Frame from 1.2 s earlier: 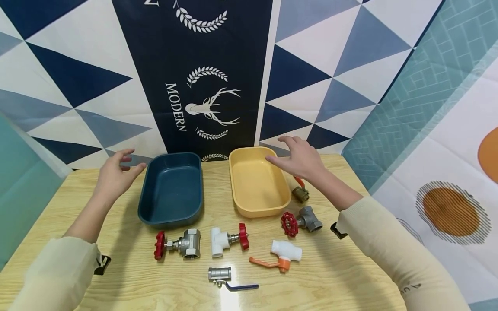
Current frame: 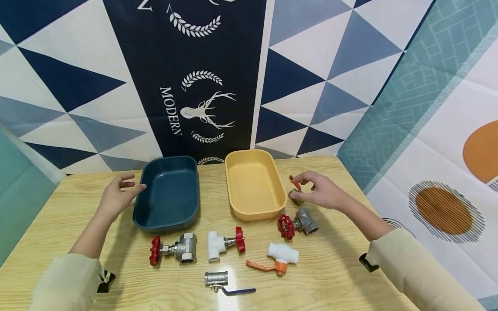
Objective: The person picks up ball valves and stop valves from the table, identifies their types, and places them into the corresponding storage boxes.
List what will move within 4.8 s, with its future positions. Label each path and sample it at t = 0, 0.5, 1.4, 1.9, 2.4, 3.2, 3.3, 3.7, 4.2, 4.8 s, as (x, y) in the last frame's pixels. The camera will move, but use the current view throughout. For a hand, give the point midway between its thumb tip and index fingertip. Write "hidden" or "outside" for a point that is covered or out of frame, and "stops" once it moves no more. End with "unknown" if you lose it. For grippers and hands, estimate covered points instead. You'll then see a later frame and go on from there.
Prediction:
gray metal stop valve with red handwheel: (297, 225) (297, 225) (298, 224) (297, 224) (296, 223) (296, 225) (296, 224) (297, 223) (297, 218) (293, 207)
left hand: (147, 179) (151, 183) (150, 189) stops
right hand: (300, 189) (303, 209) (301, 225) (301, 228) (300, 227) (301, 229) (301, 229) (303, 227) (303, 222) (299, 211)

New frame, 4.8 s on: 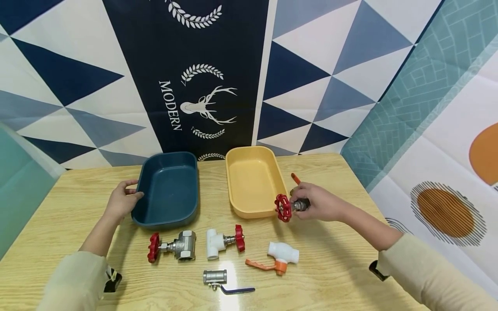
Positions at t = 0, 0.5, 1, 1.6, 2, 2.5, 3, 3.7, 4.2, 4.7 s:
gray metal stop valve with red handwheel: (296, 206) (286, 197) (277, 191) (267, 187) (259, 185) (250, 183) (242, 180) (227, 175) (221, 172) (216, 171)
right hand: (301, 209) (292, 200) (283, 195) (273, 191) (266, 189) (257, 188) (249, 184) (235, 178) (229, 176) (225, 175)

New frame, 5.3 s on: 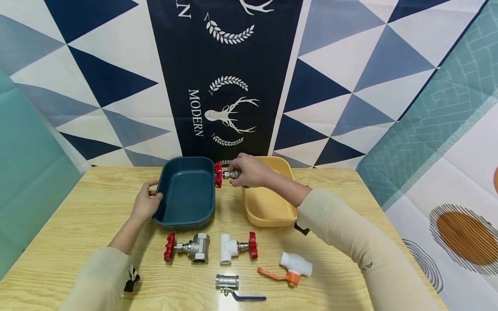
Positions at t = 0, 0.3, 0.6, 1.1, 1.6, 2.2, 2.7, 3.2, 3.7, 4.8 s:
gray metal stop valve with red handwheel: (231, 175) (229, 174) (225, 173) (223, 171) (219, 172) (214, 171) (209, 170) (204, 169) (200, 168) (191, 169)
right hand: (238, 177) (236, 177) (233, 176) (230, 175) (227, 175) (222, 174) (217, 173) (212, 172) (208, 171) (200, 172)

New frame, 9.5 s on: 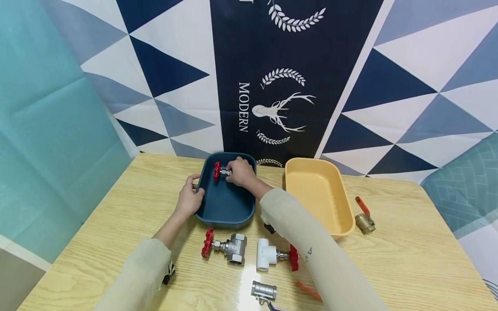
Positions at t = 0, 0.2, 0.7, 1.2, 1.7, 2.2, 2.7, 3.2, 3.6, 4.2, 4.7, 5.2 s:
right hand: (235, 174) (234, 174) (235, 174) (235, 174) (235, 173) (235, 173) (234, 170) (236, 169) (237, 169) (242, 171) (244, 174) (249, 177)

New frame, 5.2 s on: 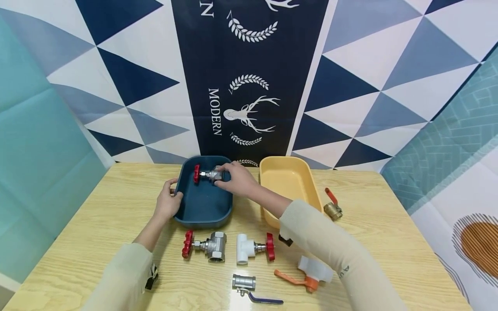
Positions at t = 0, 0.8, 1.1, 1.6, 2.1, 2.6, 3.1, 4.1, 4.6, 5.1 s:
right hand: (224, 176) (232, 182) (235, 187) (241, 197) (247, 210) (249, 223) (252, 234) (251, 244) stops

